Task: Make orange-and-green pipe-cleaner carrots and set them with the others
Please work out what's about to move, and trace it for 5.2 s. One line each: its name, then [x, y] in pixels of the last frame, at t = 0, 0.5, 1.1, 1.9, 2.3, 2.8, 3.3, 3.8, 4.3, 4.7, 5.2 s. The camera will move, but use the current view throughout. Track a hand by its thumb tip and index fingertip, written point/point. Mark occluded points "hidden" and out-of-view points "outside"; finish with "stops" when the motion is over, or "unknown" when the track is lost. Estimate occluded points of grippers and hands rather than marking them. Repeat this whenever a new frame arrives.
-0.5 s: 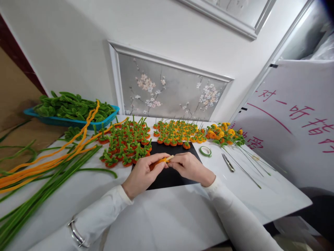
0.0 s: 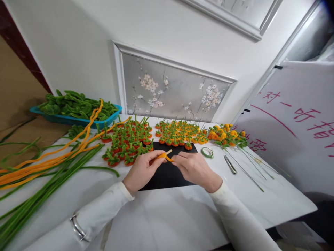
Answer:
orange pipe cleaner: [164, 156] [167, 163] [166, 162] [167, 160] [170, 165] [165, 157] [168, 164] [169, 166] [167, 158] [166, 157] [166, 161]
thin wooden stick: [168, 153] [171, 156] [173, 160] [174, 163] [174, 165] [167, 154] [171, 159] [174, 164] [167, 154] [167, 154] [170, 157]
left hand: [165, 157]/[169, 154] [166, 164]/[170, 164] [167, 164]/[172, 158] [164, 161]/[169, 159] [168, 167]/[172, 168] [163, 158]/[168, 151] [164, 166]/[172, 162] [169, 168]/[174, 165] [165, 156]/[169, 159] [164, 156]/[168, 157] [166, 162]/[171, 160]
right hand: [174, 162]/[173, 162] [173, 161]/[171, 160] [173, 161]/[177, 169] [173, 161]/[169, 162] [173, 158]/[173, 161] [173, 163]/[171, 164] [173, 159]/[172, 159] [172, 159]/[174, 163] [170, 163]/[170, 166] [173, 160]/[169, 161] [172, 159]/[169, 162]

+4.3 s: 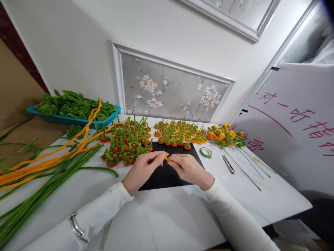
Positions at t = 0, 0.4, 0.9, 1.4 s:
thin wooden stick: [166, 154] [166, 154] [169, 157] [172, 161]
left hand: [164, 156]/[168, 159] [163, 156]/[167, 157] [165, 162]/[170, 160] [168, 165]/[172, 163]

